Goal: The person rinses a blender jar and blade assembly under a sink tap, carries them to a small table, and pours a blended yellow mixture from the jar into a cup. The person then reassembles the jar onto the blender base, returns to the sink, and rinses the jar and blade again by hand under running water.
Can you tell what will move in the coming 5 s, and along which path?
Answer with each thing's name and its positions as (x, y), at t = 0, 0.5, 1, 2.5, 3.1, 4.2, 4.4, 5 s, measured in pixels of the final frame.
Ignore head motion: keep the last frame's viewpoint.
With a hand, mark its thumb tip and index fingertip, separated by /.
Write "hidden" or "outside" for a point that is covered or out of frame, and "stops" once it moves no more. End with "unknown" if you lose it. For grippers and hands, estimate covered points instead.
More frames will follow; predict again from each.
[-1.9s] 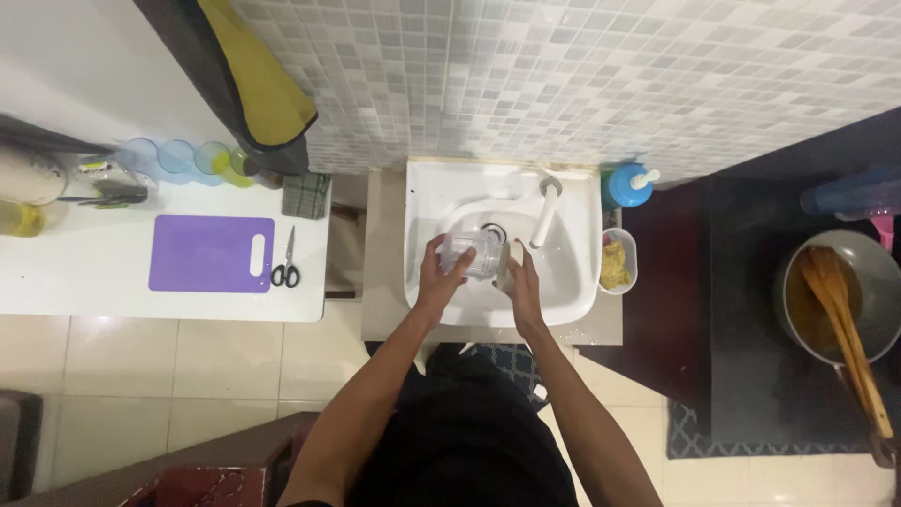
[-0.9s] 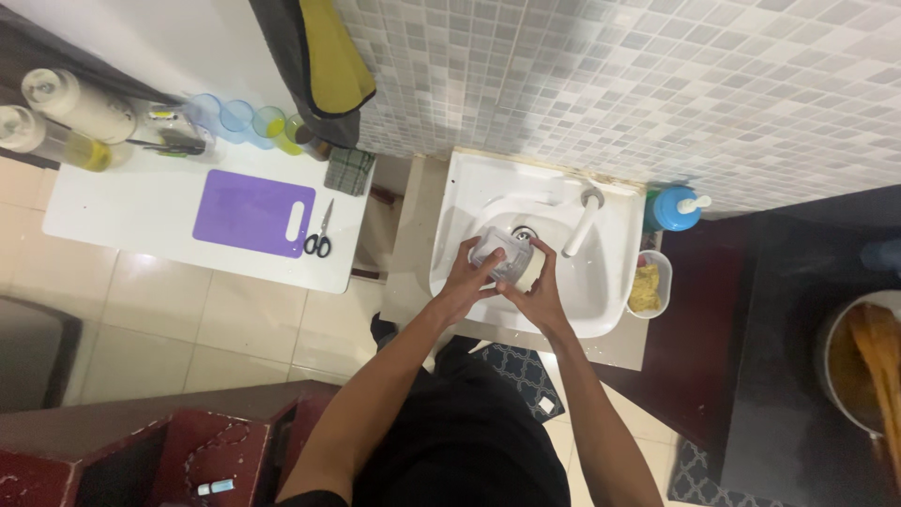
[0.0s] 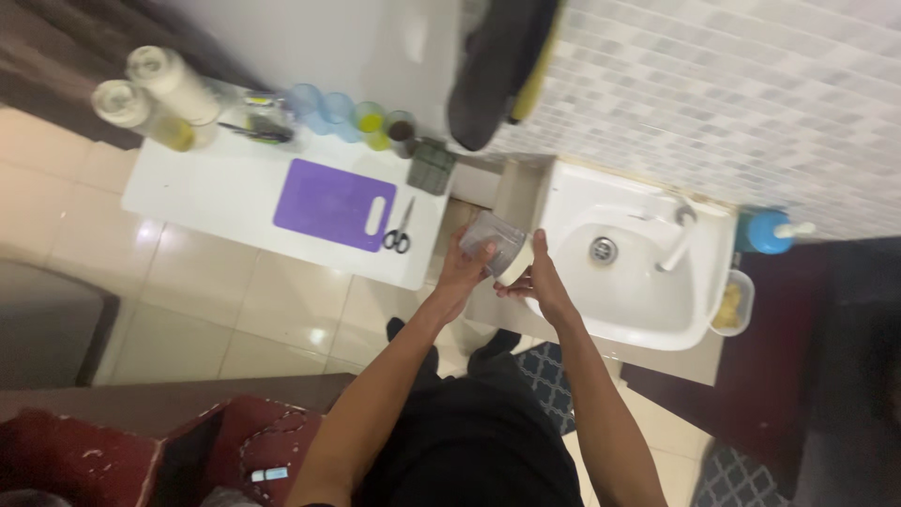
small clear plastic jar: (491, 242) (386, 228) (344, 213) (281, 196) (281, 197) (250, 192) (234, 186) (227, 186)
plain cream jar lid: (517, 262) (418, 242) (373, 218) (295, 212) (309, 211) (266, 204) (252, 199) (234, 193)
left hand: (488, 246)/(473, 225) (378, 232)/(367, 213) (331, 208)/(330, 205) (250, 187)/(267, 186) (251, 186)/(267, 185) (214, 182)/(243, 185) (197, 173)/(229, 180) (194, 171)/(227, 180)
right hand: (543, 234)/(502, 262) (402, 239)/(422, 215) (351, 224)/(362, 189) (260, 212)/(303, 189) (288, 187)/(314, 182) (252, 173)/(266, 193) (220, 196)/(258, 182) (212, 159)/(230, 193)

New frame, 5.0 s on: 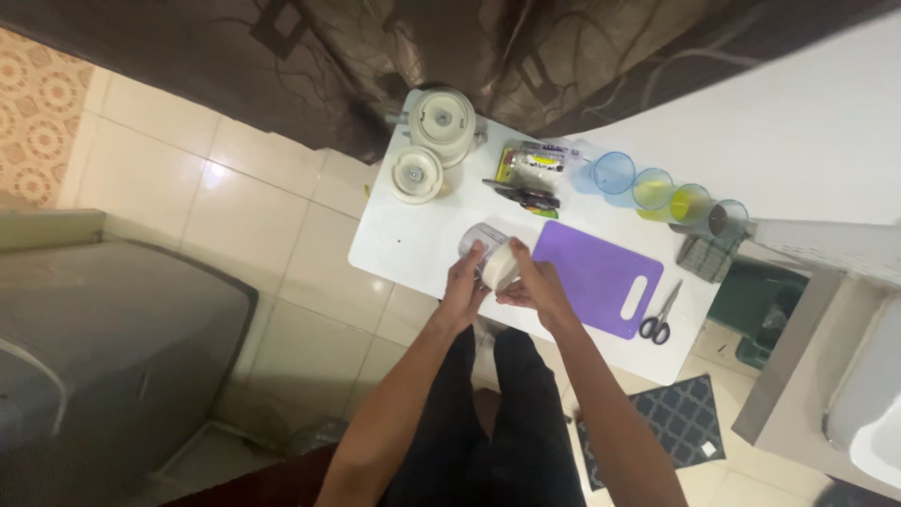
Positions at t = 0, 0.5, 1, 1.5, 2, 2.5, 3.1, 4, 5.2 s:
small clear plastic jar: (484, 249) (470, 224) (468, 212) (455, 194) stops
plain cream jar lid: (503, 265) (473, 219) (468, 204) (454, 192) stops
purple cutting board: (597, 279) (597, 279) (597, 279) (586, 274) (583, 256) stops
translucent blue cup: (605, 175) (605, 175) (605, 175) (605, 175) (605, 175) (605, 175) (606, 199) (605, 264) (595, 255)
tall clear blender jar: (427, 182) (427, 182) (427, 182) (427, 182) (427, 182) (427, 182) (427, 182) (427, 182) (395, 192)
cream blender blade cap: (417, 173) (417, 173) (417, 173) (417, 173) (417, 173) (417, 173) (417, 173) (417, 173) (383, 175)
left hand: (475, 245)/(494, 247) (444, 209)/(447, 216) (449, 204)/(448, 195) (536, 297)/(531, 261) (539, 285)/(540, 247) (591, 233)/(575, 194) (604, 222)/(585, 181) (580, 283)/(558, 239) (399, 193)/(351, 161)
right hand: (515, 242)/(507, 271) (461, 242)/(491, 194) (452, 224)/(485, 180) (595, 296)/(626, 286) (587, 304)/(616, 278) (601, 248)/(619, 235) (576, 232)/(599, 206) (579, 288)/(607, 277) (356, 206)/(387, 146)

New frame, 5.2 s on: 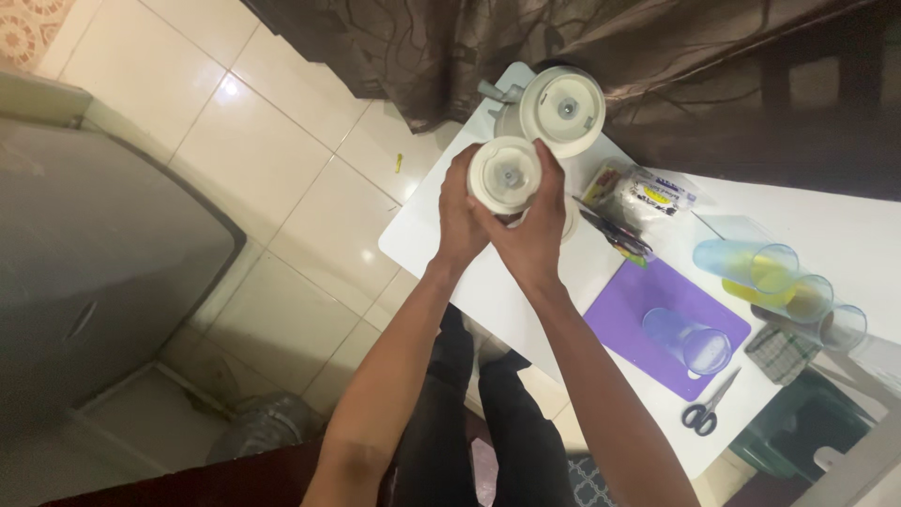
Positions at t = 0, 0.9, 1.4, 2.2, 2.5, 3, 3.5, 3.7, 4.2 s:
tall clear blender jar: (501, 197) (614, 334) (644, 390) (669, 413) (670, 403) (657, 397) (666, 384) stops
cream blender blade cap: (507, 175) (644, 331) (690, 405) (735, 456) (720, 430) (718, 434) (734, 419) (740, 419) (733, 410)
left hand: (522, 202)/(481, 146) (666, 381)/(666, 307) (722, 485)/(720, 396) outside/(793, 438) outside/(777, 440) (732, 504)/(763, 429) (751, 485)/(770, 405) (759, 485)/(773, 401) (762, 476)/(773, 397)
right hand: (472, 203)/(544, 143) (635, 374)/(714, 324) outside/(801, 424) outside/(817, 484) outside/(815, 449) outside/(816, 453) outside/(864, 443) outside/(878, 439) outside/(872, 438)

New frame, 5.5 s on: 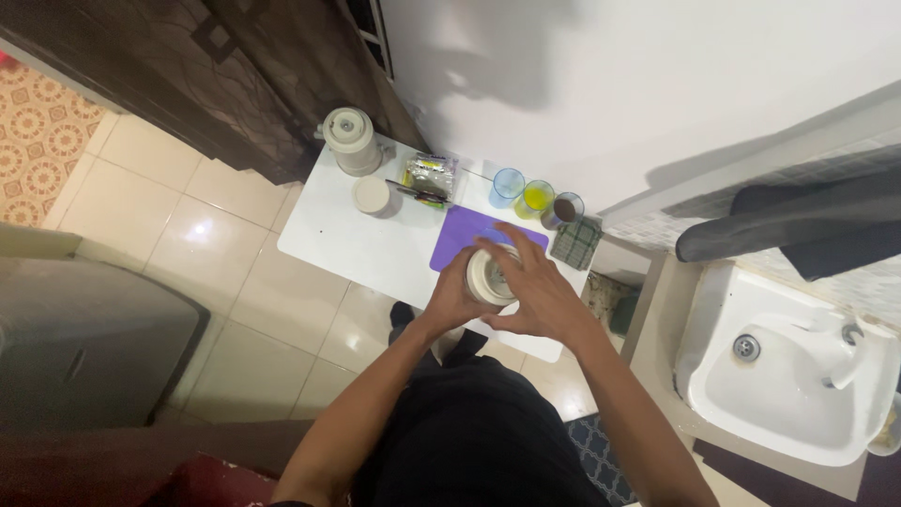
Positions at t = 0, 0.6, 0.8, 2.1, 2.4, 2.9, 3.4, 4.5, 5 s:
tall clear blender jar: (487, 283) (470, 287) (466, 289) (461, 286) (459, 288) (457, 288) (451, 275) (405, 262) (395, 265)
cream blender blade cap: (496, 275) (484, 279) (479, 280) (475, 279) (475, 281) (472, 283) (484, 277) (470, 276) (442, 264)
left hand: (503, 305)/(487, 247) (482, 309)/(476, 246) (475, 314)/(473, 251) (467, 310)/(468, 249) (466, 313)/(470, 251) (466, 312)/(469, 254) (463, 304)/(462, 246) (426, 281)/(403, 237) (416, 277)/(394, 242)
right hand: (496, 318)/(483, 238) (459, 315)/(482, 236) (475, 318)/(466, 248) (457, 322)/(455, 240) (472, 316)/(457, 247) (469, 320)/(458, 255) (467, 309)/(474, 247) (443, 287)/(477, 240) (427, 276)/(445, 238)

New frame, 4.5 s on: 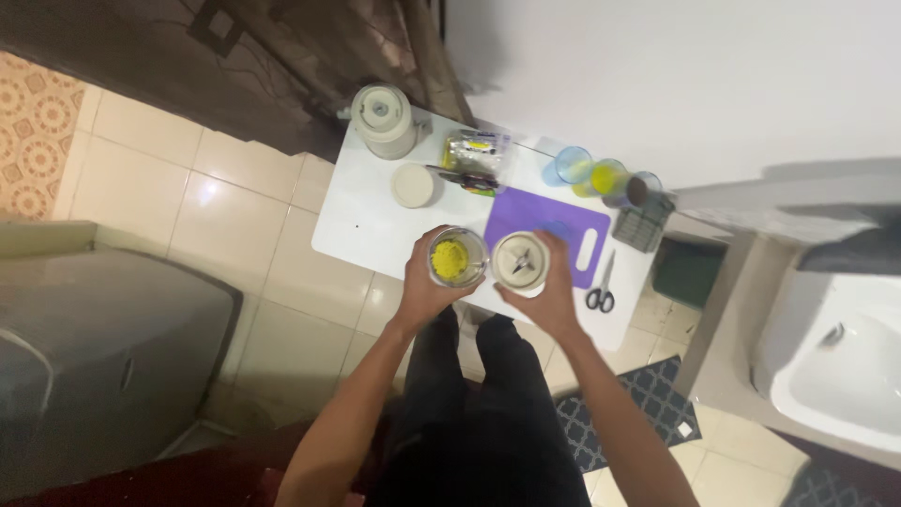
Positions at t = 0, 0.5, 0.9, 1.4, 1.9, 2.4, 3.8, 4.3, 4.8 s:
translucent blue cup: (558, 232) (558, 232) (558, 232) (558, 232) (558, 232) (550, 256) (670, 435) (691, 464) (681, 453)
tall clear blender jar: (455, 259) (438, 255) (445, 254) (484, 270) (587, 283) (602, 281) (790, 366) (831, 380) (821, 361)
cream blender blade cap: (521, 262) (482, 241) (478, 234) (456, 234) stops
left hand: (480, 279)/(450, 230) (463, 269)/(434, 229) (466, 269)/(440, 230) (503, 291)/(486, 243) (546, 272)/(526, 217) (549, 274)/(541, 231) (653, 393)/(654, 292) (669, 414)/(675, 313) (661, 407)/(664, 307)
right hand: (498, 284)/(538, 230) (467, 258)/(487, 216) (472, 249)/(481, 212) (475, 293)/(499, 250) (557, 296)/(603, 269) (576, 295)/(624, 260) (742, 401)/(800, 323) (760, 416)/(815, 338) (750, 398)/(784, 322)

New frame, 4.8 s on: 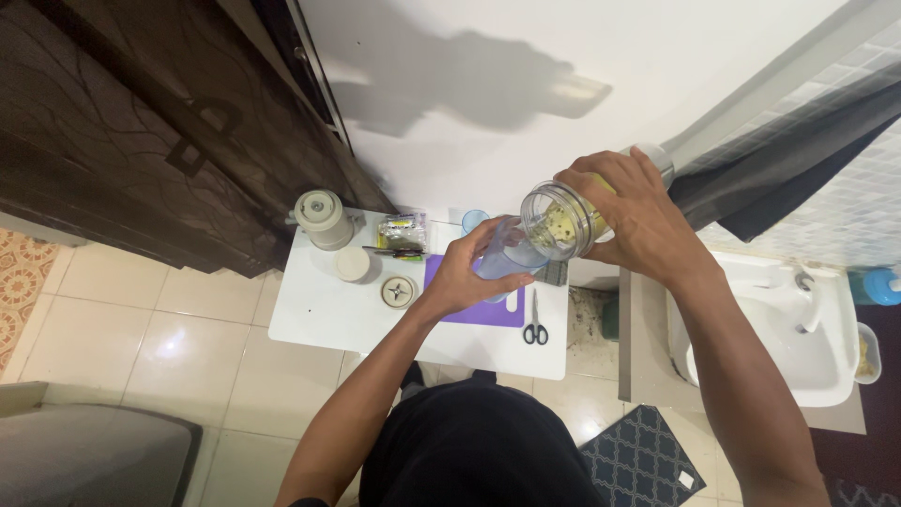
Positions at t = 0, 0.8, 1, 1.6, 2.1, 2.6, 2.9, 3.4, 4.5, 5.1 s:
tall clear blender jar: (593, 206) (590, 198) (590, 197) (593, 191) (592, 188) (591, 185) (592, 184) (589, 181) (559, 176) (559, 174)
right hand: (578, 258)/(558, 181) (571, 253)/(553, 178) (572, 254)/(551, 178) (576, 250)/(552, 176) (580, 248)/(550, 175) (580, 245)/(550, 175) (581, 244)/(549, 175) (582, 244)/(546, 175) (565, 234)/(501, 223) (558, 229)/(500, 226)

